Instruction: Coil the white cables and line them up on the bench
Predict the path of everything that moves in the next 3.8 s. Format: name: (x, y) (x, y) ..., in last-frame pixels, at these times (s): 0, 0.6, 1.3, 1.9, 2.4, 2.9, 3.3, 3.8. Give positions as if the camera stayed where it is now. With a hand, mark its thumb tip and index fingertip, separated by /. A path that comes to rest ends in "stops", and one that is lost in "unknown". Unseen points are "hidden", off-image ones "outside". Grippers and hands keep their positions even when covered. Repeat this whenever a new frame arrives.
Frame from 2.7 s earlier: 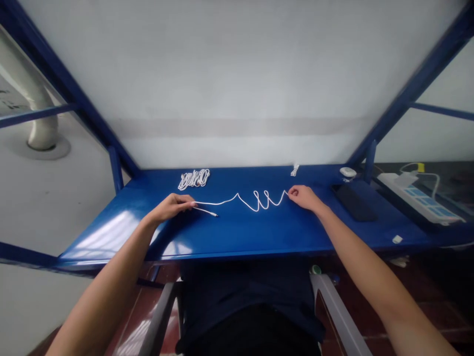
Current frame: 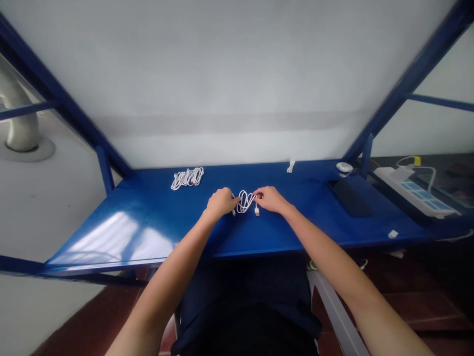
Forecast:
white charging cable: (245, 201) (244, 205) (245, 201) (248, 200) (247, 194) (253, 185) (256, 189) (254, 191)
left hand: (240, 199)/(233, 204) (244, 199)/(244, 201) (251, 210)/(248, 197) (248, 203)/(252, 201) (248, 195)/(249, 193) (249, 174)/(249, 187) (255, 182)/(257, 186) (252, 179)/(253, 192)
right hand: (255, 198)/(251, 197) (251, 203)/(249, 197) (249, 199)/(249, 198) (250, 202)/(248, 199) (248, 199)/(253, 203) (254, 180)/(255, 186) (261, 177)/(256, 185) (254, 182)/(260, 194)

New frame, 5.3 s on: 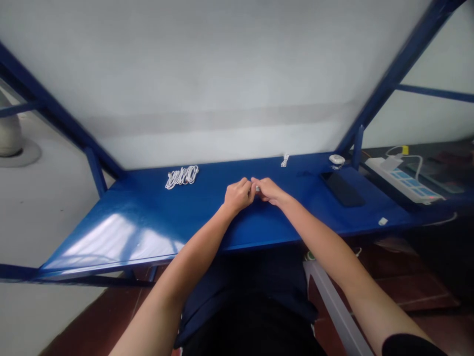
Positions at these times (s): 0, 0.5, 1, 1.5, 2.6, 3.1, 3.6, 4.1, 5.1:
white charging cable: (255, 188) (249, 186) (252, 188) (256, 191) (254, 186) (247, 178) (249, 178) (246, 179) (253, 181)
left hand: (255, 185)/(251, 190) (248, 178)/(245, 191) (258, 186)/(253, 193) (250, 183)/(248, 195) (247, 177)/(246, 193) (240, 173)/(245, 182) (241, 171)/(245, 180) (239, 172)/(238, 183) (251, 180)/(245, 187)
right hand: (248, 177)/(255, 188) (248, 177)/(250, 191) (252, 178)/(261, 191) (289, 171)/(286, 174) (251, 182)/(249, 182) (249, 179)/(246, 176) (248, 181)/(247, 178) (243, 190)/(243, 186) (250, 184)/(249, 183)

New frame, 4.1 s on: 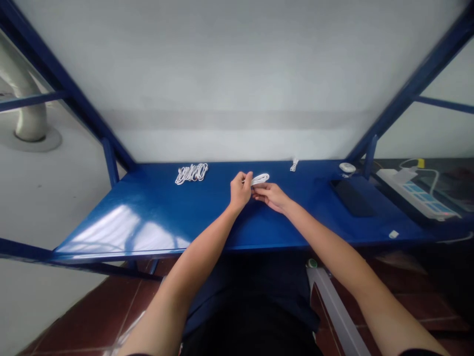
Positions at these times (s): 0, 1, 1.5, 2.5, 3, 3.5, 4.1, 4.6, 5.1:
white charging cable: (257, 180) (263, 183) (263, 184) (261, 186) (263, 184) (261, 190) (264, 182) (261, 181) (260, 179)
left hand: (251, 172)/(249, 183) (261, 182)/(255, 188) (258, 181)/(256, 186) (261, 181)/(258, 193) (261, 181)/(258, 193) (263, 188)/(257, 196) (263, 183)/(259, 185) (260, 184)/(260, 185) (259, 182)/(260, 183)
right hand: (253, 190)/(253, 187) (260, 186)/(260, 184) (257, 191)/(260, 188) (259, 192)/(260, 193) (260, 191)/(261, 191) (259, 195)/(260, 195) (261, 188)/(262, 186) (259, 188)/(261, 186) (261, 184)/(262, 183)

